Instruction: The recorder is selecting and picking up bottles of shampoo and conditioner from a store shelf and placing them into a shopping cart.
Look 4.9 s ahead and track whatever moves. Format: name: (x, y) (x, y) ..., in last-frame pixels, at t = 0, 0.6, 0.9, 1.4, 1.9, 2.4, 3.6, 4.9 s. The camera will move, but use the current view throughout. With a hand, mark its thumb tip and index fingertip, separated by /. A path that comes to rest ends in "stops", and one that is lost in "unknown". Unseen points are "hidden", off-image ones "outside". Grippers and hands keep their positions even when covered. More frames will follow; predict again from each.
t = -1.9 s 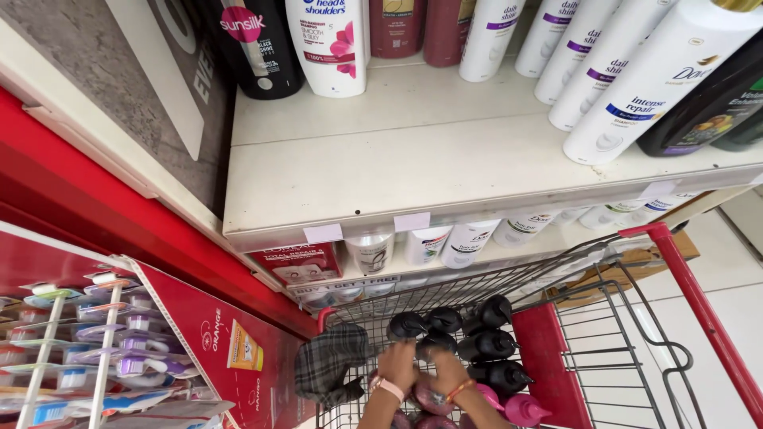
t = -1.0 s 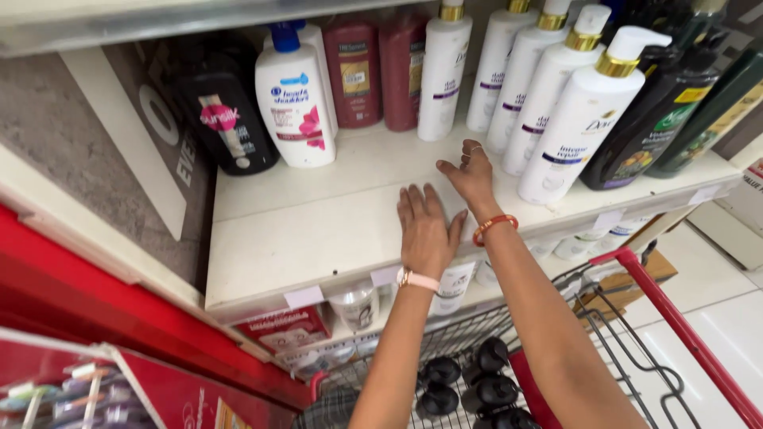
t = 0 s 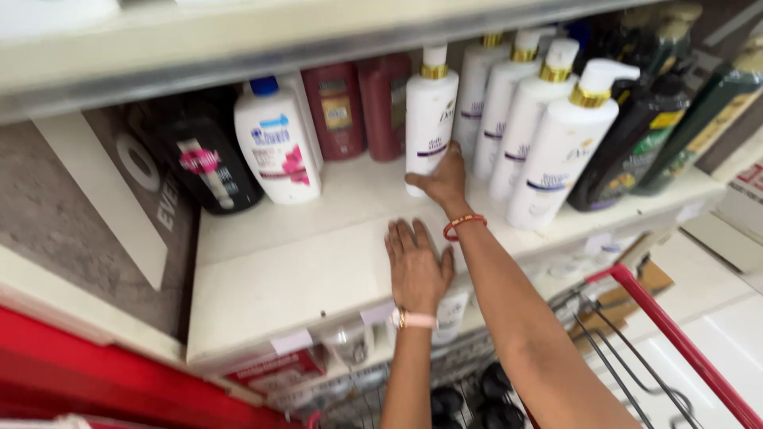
white Dove daily shine pump bottle: (429, 125) (405, 199) (437, 234) (570, 399) outside outside outside (410, 428)
black pump bottle: (441, 424) (441, 424) (441, 424) (441, 424) (441, 424) (443, 411) (447, 408) (469, 399)
black pump bottle: (404, 425) (404, 425) (404, 425) (404, 425) (404, 425) (404, 425) (404, 425) (432, 411)
left hand: (447, 250)/(411, 219) (454, 230)/(402, 190) (467, 240)/(404, 197) (535, 396)/(530, 315) outside outside outside outside/(403, 413)
right hand: (407, 177)/(439, 143) (426, 213)/(435, 170) (440, 225)/(446, 200) (528, 365)/(537, 324) outside outside (466, 414)/(461, 410) outside/(418, 393)

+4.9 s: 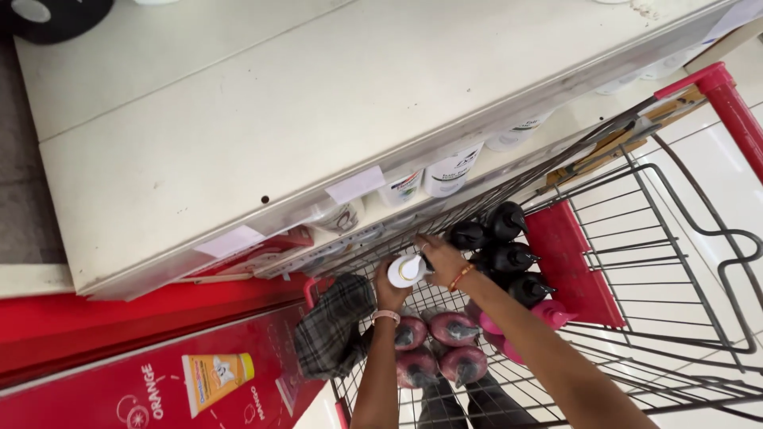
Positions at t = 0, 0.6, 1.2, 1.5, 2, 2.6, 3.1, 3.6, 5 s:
white Dove intense repair pump bottle: outside outside outside outside outside (700, 143) (477, 301) (421, 303) hidden
black pump bottle: (429, 256) (442, 265) (442, 265) (442, 265) (442, 265) (442, 265) (442, 265) (442, 265) hidden
left hand: (414, 276)/(398, 257) (392, 266)/(385, 240) (411, 189)/(406, 180) (503, 113)/(489, 83) (523, 93)/(453, 18) (525, 143)/(486, 73) (467, 303)/(439, 262) (422, 305)/(416, 283) (528, 148)/(537, 124)
right hand: (425, 275)/(414, 239) (413, 272)/(407, 239) (534, 140)/(543, 128) outside outside (544, 166)/(647, 89) (465, 323)/(498, 247) (416, 313)/(415, 284) (599, 86)/(628, 61)

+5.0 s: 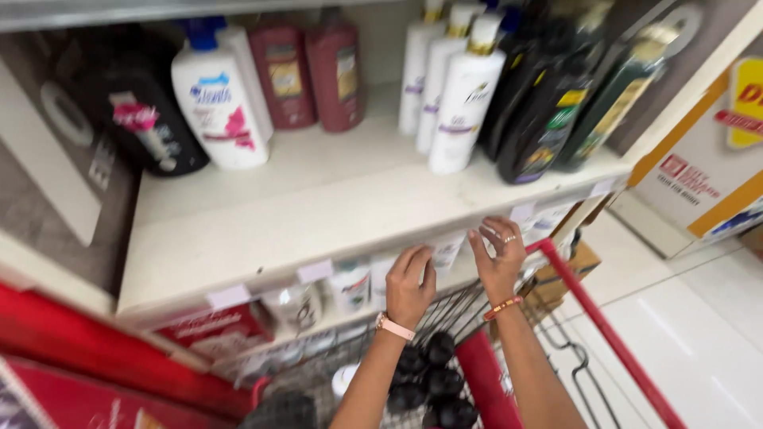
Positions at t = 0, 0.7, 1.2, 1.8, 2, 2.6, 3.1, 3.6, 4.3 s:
white Dove daily shine pump bottle: (463, 107) (473, 103) (470, 106) (537, 151) (546, 207) (439, 367) (353, 362) (291, 355) (303, 375)
white Dove daily shine pump bottle: (436, 89) (452, 65) (451, 67) (498, 102) (498, 156) (377, 352) (295, 390) (299, 415) (314, 413)
left hand: (428, 262)/(430, 247) (465, 154)/(440, 108) (473, 153)/(425, 93) (504, 223)/(444, 121) (512, 277)/(446, 171) (404, 380)/(386, 347) (321, 400)/(296, 376) (311, 428)/(298, 401) (318, 419)/(308, 396)
right hand: (470, 233)/(482, 221) (456, 136)/(474, 119) (456, 136)/(462, 116) (495, 215)/(501, 167) (511, 270)/(520, 210) (432, 393)/(434, 356) (351, 374)/(368, 342) (290, 378)/(307, 345) (315, 397)/(309, 363)

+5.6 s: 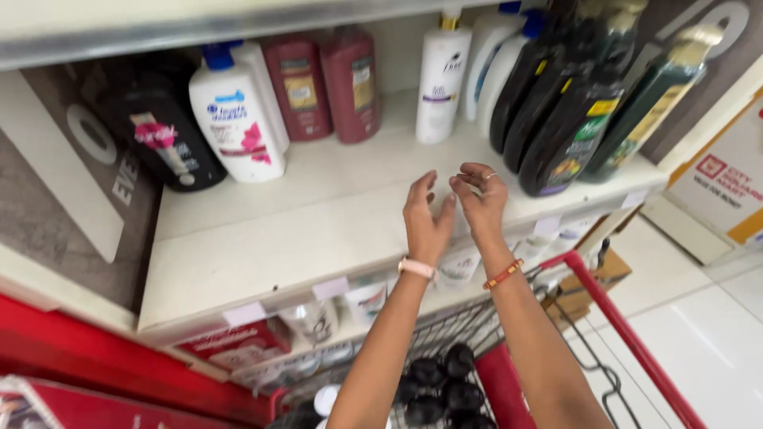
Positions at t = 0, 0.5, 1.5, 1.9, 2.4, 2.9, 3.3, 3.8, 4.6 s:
white Dove daily shine pump bottle: (441, 83) (436, 72) (463, 144) (368, 404) outside outside outside (252, 415) (285, 414)
left hand: (448, 197)/(437, 177) (427, 132)/(400, 114) (460, 187)/(418, 154) (429, 378)/(391, 319) outside/(335, 410) outside outside outside outside/(295, 423)
right hand: (454, 180)/(462, 169) (433, 136)/(460, 108) (428, 201)/(433, 166) (420, 380)/(413, 324) outside/(336, 414) outside/(317, 407) outside/(310, 405) outside/(305, 398) outside/(321, 407)

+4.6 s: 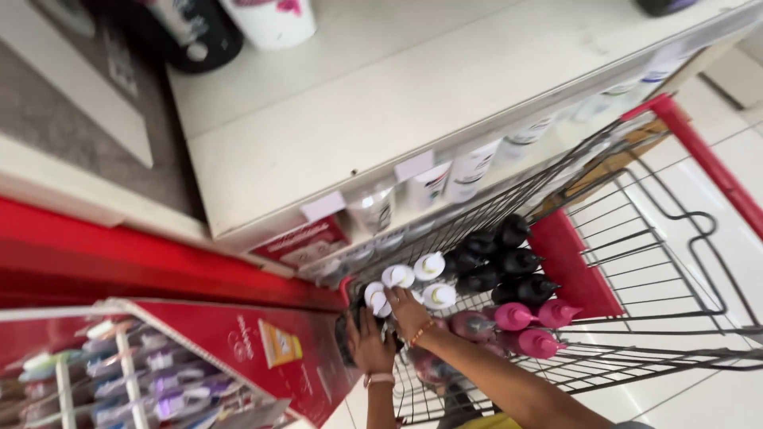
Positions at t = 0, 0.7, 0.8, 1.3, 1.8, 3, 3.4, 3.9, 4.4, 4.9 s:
white Dove daily shine pump bottle: (377, 297) hidden hidden hidden hidden (399, 296) stops
black Nyle shampoo bottle: outside outside outside outside outside outside (735, 70) (592, 232) (584, 226) (582, 236)
grey plaid cloth: (351, 334) hidden hidden hidden hidden (379, 337) stops
left hand: (390, 324)/(368, 306) (503, 241)/(493, 210) (537, 203)/(541, 168) (671, 44)/outside outside (710, 35)/outside (728, 121)/(721, 42) (587, 250)/(585, 215) (556, 243)/(558, 214) (536, 259)/(534, 255)
right hand: (395, 322)/(388, 291) (506, 227)/(499, 211) (549, 185)/(544, 167) (685, 32)/(704, 4) outside (724, 33)/outside (752, 115)/outside (620, 247)/(611, 211) (600, 236)/(607, 209) (595, 237)/(611, 220)

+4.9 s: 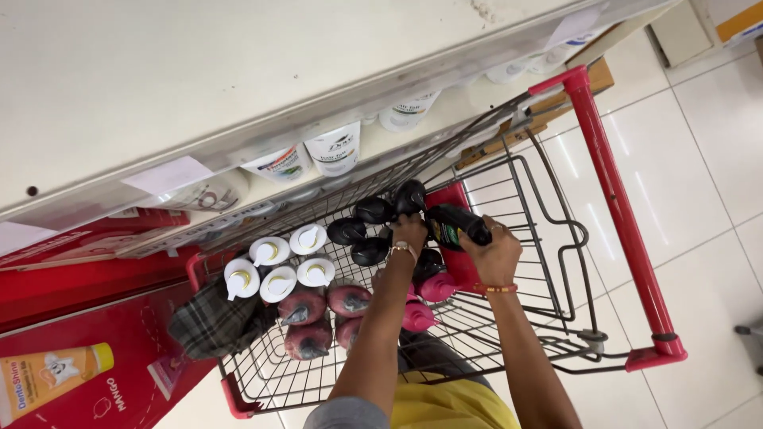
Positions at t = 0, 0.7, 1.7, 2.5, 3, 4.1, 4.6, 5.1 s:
black Nyle shampoo bottle: (455, 226) (429, 227) (419, 226) hidden hidden (438, 239) stops
black Nyle shampoo bottle: hidden hidden hidden hidden outside outside (506, 288) (493, 282)
black pump bottle: (411, 229) (380, 241) (387, 245) hidden hidden (403, 256) stops
left hand: (417, 236)/(417, 230) (389, 267)/(373, 226) (423, 270)/(426, 240) outside outside (540, 213)/(559, 134) (456, 277)/(465, 242) (420, 273)/(424, 253)
right hand: (461, 237)/(482, 219) (433, 231)/(451, 214) (422, 232)/(431, 222) outside outside (549, 213)/(569, 165) (466, 281)/(486, 250) (468, 290)/(494, 269)

